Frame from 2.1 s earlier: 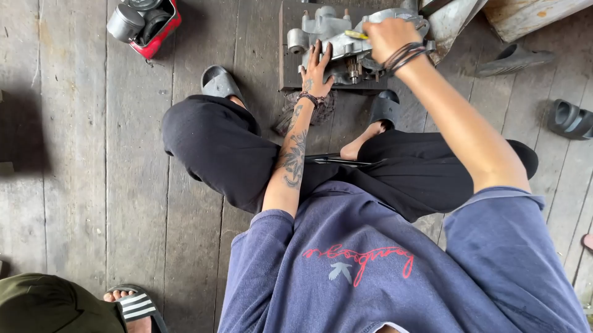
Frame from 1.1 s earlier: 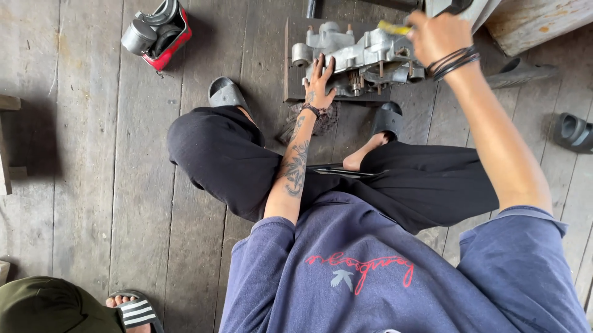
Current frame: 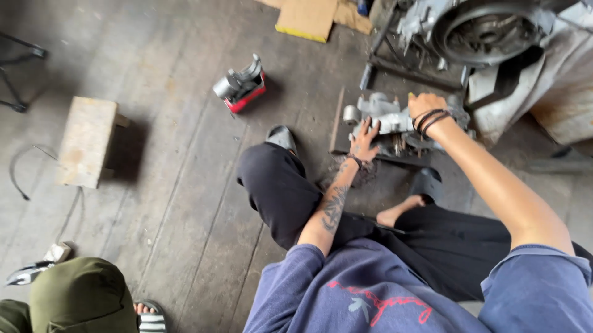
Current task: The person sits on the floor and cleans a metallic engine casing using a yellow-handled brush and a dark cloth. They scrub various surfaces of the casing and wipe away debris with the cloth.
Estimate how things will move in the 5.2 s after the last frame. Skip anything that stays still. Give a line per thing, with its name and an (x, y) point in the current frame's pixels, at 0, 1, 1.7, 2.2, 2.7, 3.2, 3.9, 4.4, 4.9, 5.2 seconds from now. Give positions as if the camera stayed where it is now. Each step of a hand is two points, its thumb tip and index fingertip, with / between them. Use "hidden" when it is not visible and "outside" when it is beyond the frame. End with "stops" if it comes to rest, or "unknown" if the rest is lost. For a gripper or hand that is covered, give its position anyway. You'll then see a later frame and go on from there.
yellow-handled wire brush: hidden hidden hidden (343, 64) (308, 67) (337, 80) (329, 92) (334, 87) (330, 94) (347, 79)
silver metal engine casing: (404, 124) (401, 113) (376, 112) (347, 65) (377, 58) (386, 73) (387, 74) stops
left hand: (379, 147)/(380, 119) (360, 129)/(366, 103) (333, 132)/(339, 107) (309, 85)/(309, 89) (303, 78)/(305, 60) (330, 86)/(341, 77) (320, 102)/(330, 92) (331, 95)/(336, 84) (327, 104)/(331, 91) (339, 85)/(347, 80)
right hand: (416, 102)/(414, 102) (387, 91)/(385, 95) (361, 98)/(360, 98) (348, 75)/(344, 62) (388, 94)/(392, 73) (412, 68)/(426, 56) stops

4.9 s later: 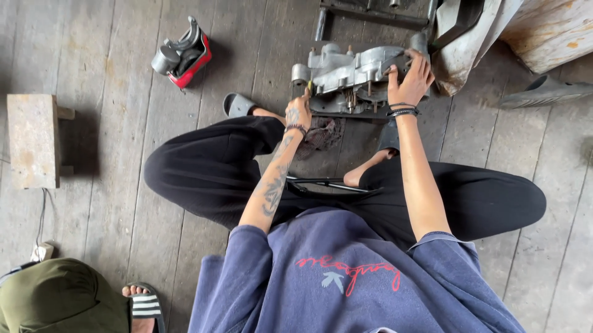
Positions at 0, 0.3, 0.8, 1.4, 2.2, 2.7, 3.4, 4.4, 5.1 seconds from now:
yellow-handled wire brush: (307, 93) (323, 76) (315, 83) (326, 89) (318, 85) (333, 84) (325, 93) (310, 91) (335, 86)
left hand: (304, 105)/(307, 90) (315, 83)/(323, 76) (310, 94)/(316, 87) (317, 97)/(325, 84) (314, 96)/(320, 85) (328, 96)/(334, 86) (320, 105)/(326, 85) (322, 90)/(327, 84) (329, 89)/(335, 81)

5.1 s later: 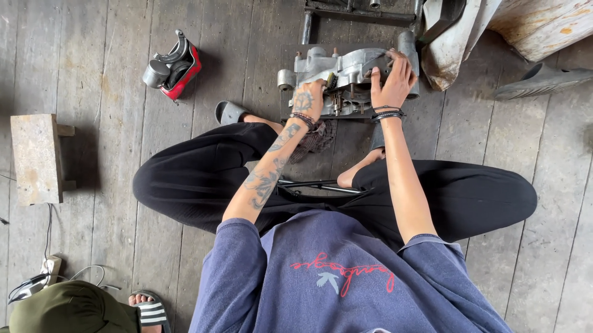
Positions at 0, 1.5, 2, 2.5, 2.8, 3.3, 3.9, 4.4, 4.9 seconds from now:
yellow-handled wire brush: (324, 87) (332, 71) (327, 87) (328, 92) (317, 97) (309, 89) (299, 88) (321, 112) (406, 86)
silver metal engine casing: (348, 79) (353, 80) (351, 80) (351, 75) (348, 79) (348, 78) (348, 81) (356, 83) (354, 90)
left hand: (318, 91)/(324, 83) (334, 75)/(332, 71) (330, 88)/(331, 78) (326, 101)/(330, 84) (327, 93)/(333, 86) (318, 86)/(329, 79) (305, 88)/(318, 80) (323, 100)/(318, 78) (353, 107)/(335, 66)
right hand: (374, 68)/(387, 53) (378, 65)/(392, 50) (377, 66)/(390, 51) (379, 63)/(392, 48) (376, 67)/(389, 52) (376, 67)/(388, 54) (373, 68)/(387, 53) (349, 124)/(354, 113) (410, 97)/(409, 84)

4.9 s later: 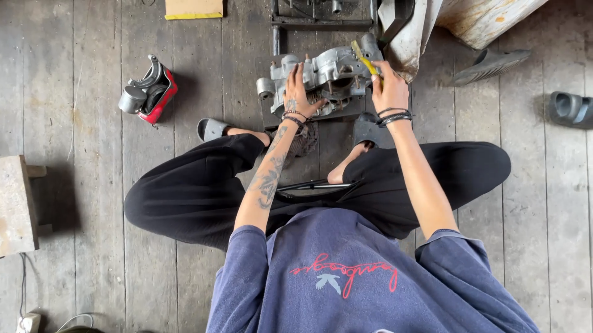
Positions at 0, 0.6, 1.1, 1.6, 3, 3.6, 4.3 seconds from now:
yellow-handled wire brush: (370, 67) (370, 76) (383, 65) (376, 63) (375, 66) (369, 115) (353, 124)
dark cloth rag: (305, 140) (305, 140) (305, 140) (305, 140) (295, 127) (295, 131) (297, 134)
left hand: (324, 98)/(301, 61) (321, 98)/(306, 55) (322, 96)/(305, 53) (321, 98)/(306, 54) (293, 126)/(289, 121) (321, 133)/(318, 139) (312, 132)/(307, 141)
right hand: (375, 77)/(372, 64) (378, 82)/(372, 74) (391, 71)/(385, 62) (381, 68)/(377, 59) (380, 72)/(378, 64) (355, 117)/(358, 121) (342, 129)/(344, 129)

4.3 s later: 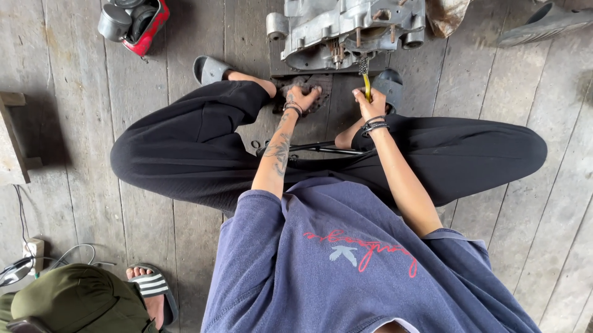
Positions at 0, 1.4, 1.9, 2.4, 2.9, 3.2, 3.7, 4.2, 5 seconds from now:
yellow-handled wire brush: (367, 87) (344, 86) (356, 80) (320, 92) (337, 88) (341, 89) (350, 87) (353, 80) (380, 56)
dark cloth rag: (304, 93) (321, 88) (326, 83) (317, 83) (316, 95) (321, 94) (317, 98) (323, 95) (322, 100)
left hand: (320, 90)/(312, 97) (284, 68)/(319, 57) (258, 72)/(300, 53) (280, 67)/(304, 48) (329, 76)/(317, 46) (338, 85)/(329, 83) (324, 85)/(321, 84) (319, 87)/(320, 86) (308, 59)/(293, 27)
right hand: (353, 90)/(355, 91) (337, 84)/(338, 94) (351, 74)/(349, 83) (308, 92)/(311, 92) (325, 85)/(330, 93) (331, 89)/(345, 94) (336, 84)/(346, 89) (341, 73)/(354, 85) (384, 61)/(383, 56)

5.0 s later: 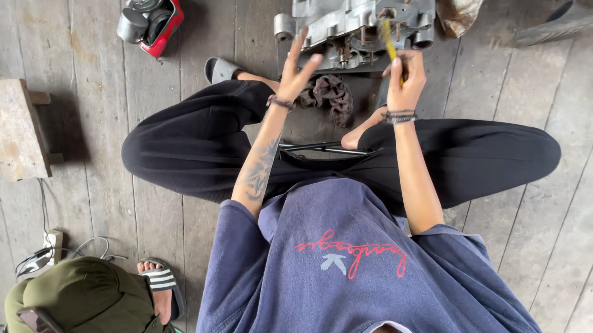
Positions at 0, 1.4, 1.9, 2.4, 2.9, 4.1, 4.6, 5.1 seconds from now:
yellow-handled wire brush: (393, 56) (399, 15) (405, 34) (437, 35) (430, 44) (423, 45) (433, 45) (416, 50)
left hand: (321, 59)/(307, 28) (356, 34)/outside (369, 62)/(344, 5) stops
right hand: (397, 60)/(395, 56) (396, 12)/(396, 12) (403, 35)/(404, 31) (417, 39)/(419, 35) (396, 43)/(413, 46) (391, 45)/(403, 47) (402, 43)/(417, 46) (383, 44)/(398, 48)

